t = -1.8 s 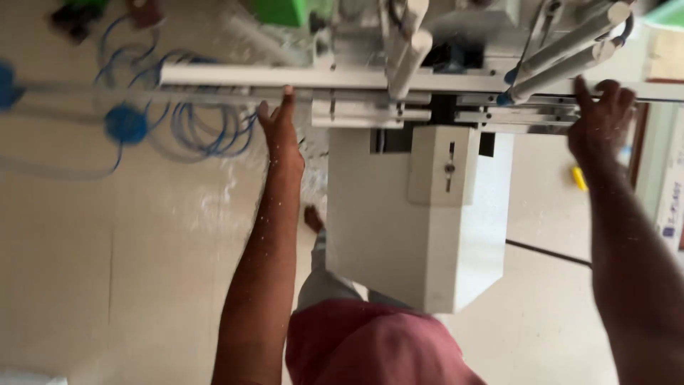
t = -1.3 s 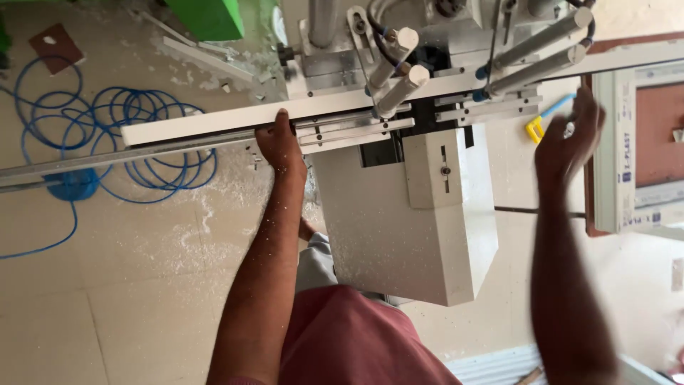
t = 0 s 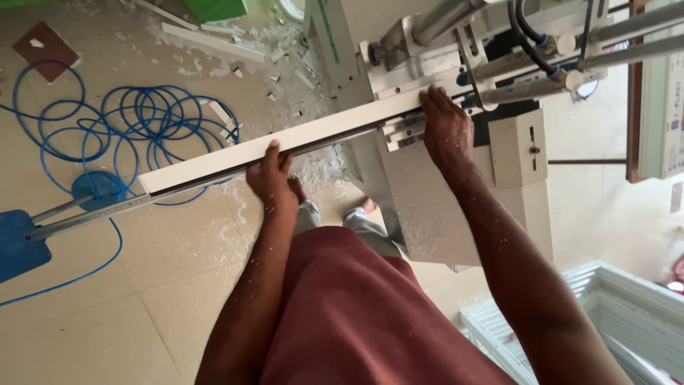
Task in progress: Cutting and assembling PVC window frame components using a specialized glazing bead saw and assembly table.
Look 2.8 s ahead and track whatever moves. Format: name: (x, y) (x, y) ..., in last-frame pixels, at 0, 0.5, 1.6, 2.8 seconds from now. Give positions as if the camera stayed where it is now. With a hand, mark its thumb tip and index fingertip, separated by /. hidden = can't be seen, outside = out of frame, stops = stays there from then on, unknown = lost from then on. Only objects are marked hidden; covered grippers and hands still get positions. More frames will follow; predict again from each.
long white PVC glazing bead: (342, 122) (323, 125) (306, 130) (279, 145)
left hand: (275, 143)/(274, 143) (209, 156)/(215, 158) (198, 156)/(206, 156) (151, 180)/(163, 182)
right hand: (435, 107)/(426, 92) (435, 102)/(427, 97) (425, 102)/(414, 96) (390, 122)/(380, 119)

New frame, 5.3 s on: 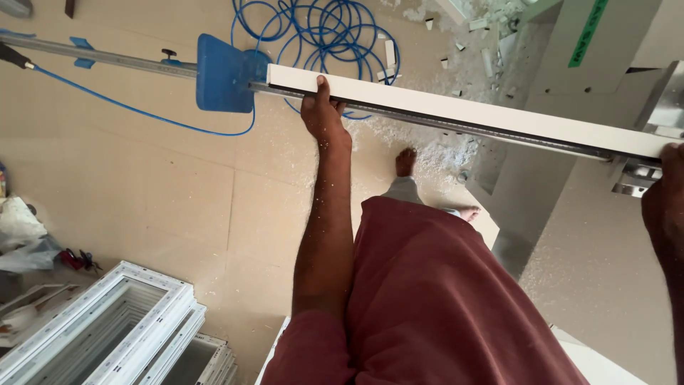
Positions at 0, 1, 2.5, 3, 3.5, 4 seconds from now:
left hand: (320, 79)/(323, 79) (309, 76)/(313, 78) (309, 76)/(311, 78) (307, 76)/(311, 78) (306, 72)/(311, 74) (337, 84)/(340, 87)

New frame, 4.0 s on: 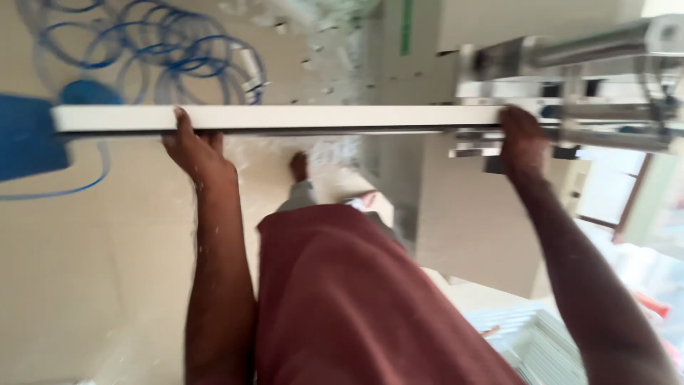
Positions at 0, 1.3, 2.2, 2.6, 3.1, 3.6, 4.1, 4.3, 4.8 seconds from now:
long white PVC glazing bead: (326, 117) (322, 109) (316, 109) (320, 108) (307, 107) (310, 110) (305, 107) (303, 112) (337, 115)
left hand: (181, 112)/(189, 114) (292, 105)/(284, 109) (287, 106)/(278, 108) (245, 107)/(227, 110) (93, 106)/(94, 101) (91, 109)/(98, 104) (90, 109)/(96, 103) (90, 113)/(97, 106) (349, 125)/(323, 90)
right hand: (509, 122)/(501, 115) (505, 124)/(502, 127) (497, 121)/(497, 124) (500, 120)/(499, 122) (501, 120)/(498, 121) (501, 117)/(499, 119) (503, 121)/(499, 122) (502, 123)/(499, 130) (499, 127)/(492, 122)

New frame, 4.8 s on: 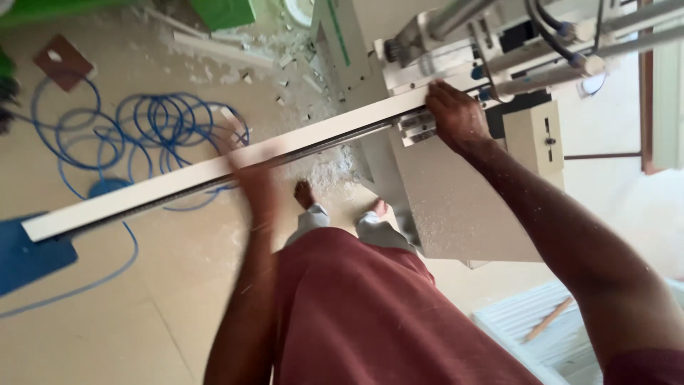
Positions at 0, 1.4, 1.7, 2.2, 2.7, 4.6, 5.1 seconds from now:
long white PVC glazing bead: (289, 142) (272, 131) (281, 126) (279, 122) (273, 125) (297, 129) (306, 126)
left hand: (285, 151)/(251, 130) (405, 94)/(372, 76) (404, 86)/(376, 80) (403, 85)/(376, 80) (390, 83)/(364, 78) (93, 189)/(98, 188) (86, 195)/(92, 190)
right hand: (440, 102)/(432, 100) (494, 252)/(498, 250) (491, 231)/(498, 233) (487, 230)/(495, 236) (497, 228)/(508, 226) (485, 241)/(495, 235) (481, 250)/(484, 248)

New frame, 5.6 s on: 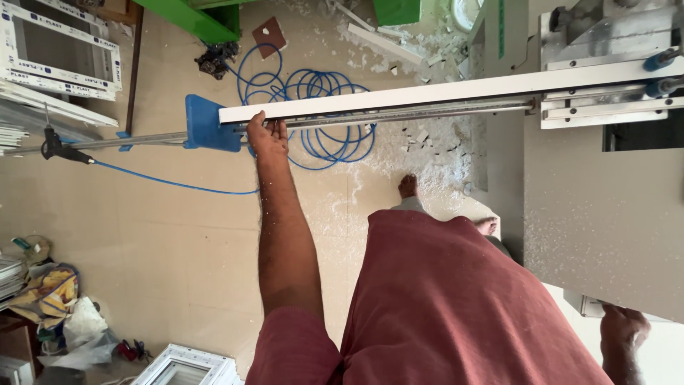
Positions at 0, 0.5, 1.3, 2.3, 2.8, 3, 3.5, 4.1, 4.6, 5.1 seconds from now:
long white PVC glazing bead: (438, 92) (440, 89) (440, 70) stops
left hand: (259, 113)/(263, 112) (261, 126)/(268, 120) (372, 252)/(366, 242) (355, 265)/(350, 255) (364, 269)/(358, 259) (365, 270)/(359, 259) (366, 266)/(360, 255) (367, 268)/(362, 256) (366, 271)/(360, 260) (365, 276)/(361, 265)
right hand: (606, 305)/(610, 301) (610, 297)/(610, 301) (608, 293)/(626, 287) (599, 287)/(621, 284) (601, 289)/(625, 282) (601, 289)/(624, 282) (600, 289)/(621, 283) (604, 293)/(625, 285) (641, 290)/(655, 295) (644, 285)/(640, 296)

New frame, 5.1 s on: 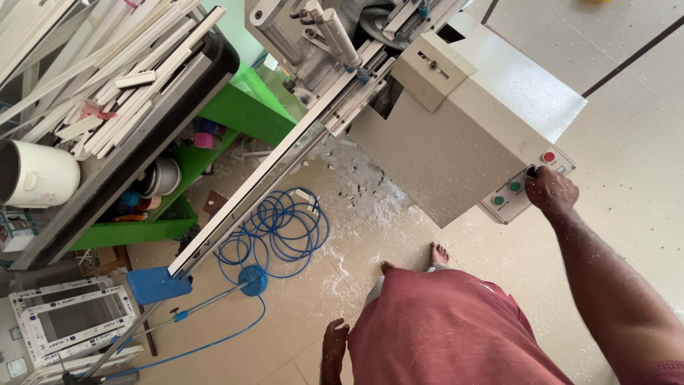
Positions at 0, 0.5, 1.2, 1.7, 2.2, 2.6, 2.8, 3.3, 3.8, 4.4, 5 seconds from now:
long white PVC glazing bead: (276, 153) (276, 153) (276, 153) (276, 153) (276, 153) (276, 153) (263, 170) (275, 173) (269, 172) (301, 194) (451, 253)
left hand: (346, 325)/(342, 320) (346, 322)/(342, 318) (348, 322)/(344, 317) (349, 321)/(347, 315) (347, 269)/(344, 262) (303, 190)/(293, 173) (282, 162)/(265, 141) (287, 155)/(273, 150) (289, 155)/(273, 152) (300, 202)/(282, 186) (460, 255)/(452, 235)
right hand: (528, 176)/(538, 185) (529, 173)/(537, 181) (528, 172)/(535, 178) (530, 170)/(532, 166) (526, 173)/(541, 178) (524, 172)/(536, 161) (519, 172)/(530, 154) (516, 166)/(529, 152) (531, 177)/(545, 178) (562, 179)/(572, 171) outside

